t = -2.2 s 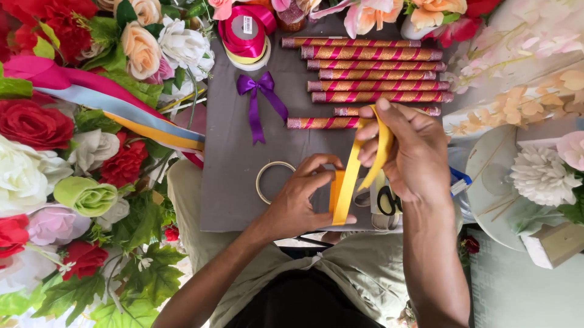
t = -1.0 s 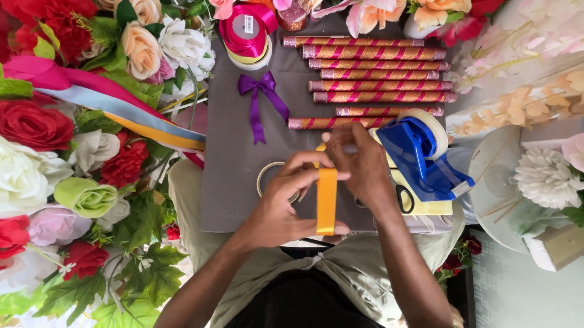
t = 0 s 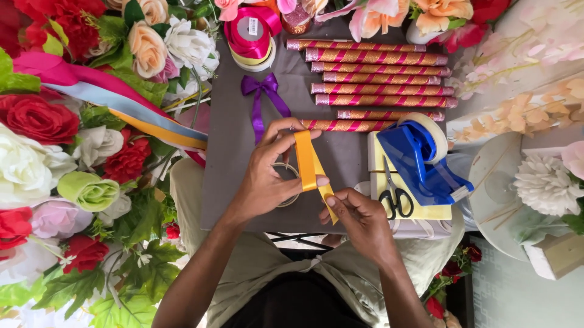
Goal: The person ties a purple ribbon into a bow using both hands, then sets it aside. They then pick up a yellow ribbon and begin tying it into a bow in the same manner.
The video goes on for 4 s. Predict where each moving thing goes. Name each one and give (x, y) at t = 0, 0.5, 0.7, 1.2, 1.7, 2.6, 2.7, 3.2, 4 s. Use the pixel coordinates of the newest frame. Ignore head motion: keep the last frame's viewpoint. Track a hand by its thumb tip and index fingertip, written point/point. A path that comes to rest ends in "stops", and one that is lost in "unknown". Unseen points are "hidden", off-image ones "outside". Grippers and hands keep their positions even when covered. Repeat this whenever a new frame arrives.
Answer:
yellow satin ribbon: (309, 167) (324, 199) (324, 188) (330, 204) (325, 203) (316, 169) (314, 168) (310, 163) (340, 194)
left hand: (326, 185)/(317, 133) (339, 223)/(334, 168) (337, 221)/(331, 165) (346, 240)/(349, 174) (342, 238)/(347, 174) (337, 182)/(327, 129) (335, 179)/(324, 128) (326, 163)/(315, 117) (347, 215)/(348, 168)
right hand: (329, 200)/(322, 206) (384, 167)/(372, 167) (418, 172)/(406, 165) (330, 195)/(330, 170) (322, 188)/(314, 190) (318, 212)/(311, 216) (317, 214)/(310, 217) (320, 238)/(314, 246) (389, 139)/(368, 151)

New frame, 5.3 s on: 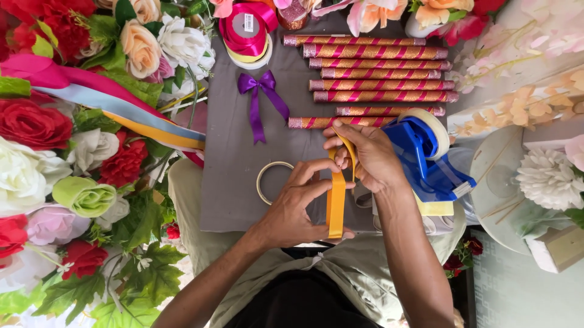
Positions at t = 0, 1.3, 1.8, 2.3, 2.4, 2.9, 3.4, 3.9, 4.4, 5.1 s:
yellow satin ribbon: (338, 191) (313, 165) (331, 188) (330, 184) (329, 185) (325, 182) (329, 161) (322, 179) (325, 171) (333, 174)
left hand: (355, 238)/(351, 186) (331, 188)/(320, 137) (339, 192)/(339, 154) (342, 199)/(340, 168) (341, 202)/(336, 174) (336, 201)/(327, 177) (341, 200)/(330, 182) (339, 201)/(320, 187) (340, 196)/(326, 179) (358, 207)/(353, 150)
right hand: (334, 121)/(326, 131) (352, 203)/(354, 201) (343, 219)/(359, 213) (333, 193)/(331, 188) (341, 186)/(335, 181) (332, 181)/(328, 179) (312, 194)/(312, 184) (315, 202)/(319, 205) (310, 188)/(308, 189) (335, 189)/(319, 185)

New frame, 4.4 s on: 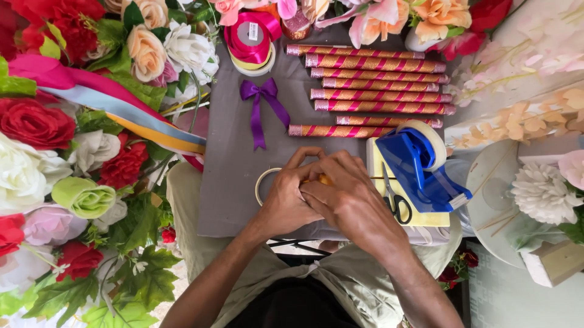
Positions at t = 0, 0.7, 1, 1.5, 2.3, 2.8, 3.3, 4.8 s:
yellow satin ribbon: (325, 179) (333, 183) (331, 186) (331, 186) (325, 193) (331, 196) (339, 200) (338, 204)
left hand: (338, 205)/(326, 188) (356, 216)/(352, 160) (353, 217)/(349, 161) (350, 218)/(347, 168) (344, 218)/(340, 162) (348, 222)/(346, 171) (357, 229)/(354, 182) (353, 230)/(346, 201)
right hand: (310, 196)/(308, 197) (334, 198)/(318, 193) (329, 199)/(312, 192) (320, 202)/(303, 186) (341, 207)/(341, 204) (368, 205)/(369, 200) (369, 200)/(372, 193) (348, 197)/(343, 191)

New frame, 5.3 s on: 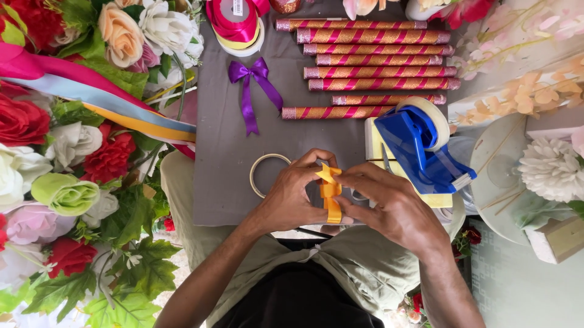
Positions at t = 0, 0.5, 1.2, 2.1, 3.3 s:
left hand: (348, 218)/(337, 190) (346, 217)/(334, 191) (344, 218)/(334, 188) (337, 225)/(333, 195) (336, 220)/(331, 189)
right hand: (340, 205)/(334, 183) (334, 193)/(334, 185) (337, 184)/(330, 171) (333, 208)/(331, 198) (343, 189)/(335, 186)

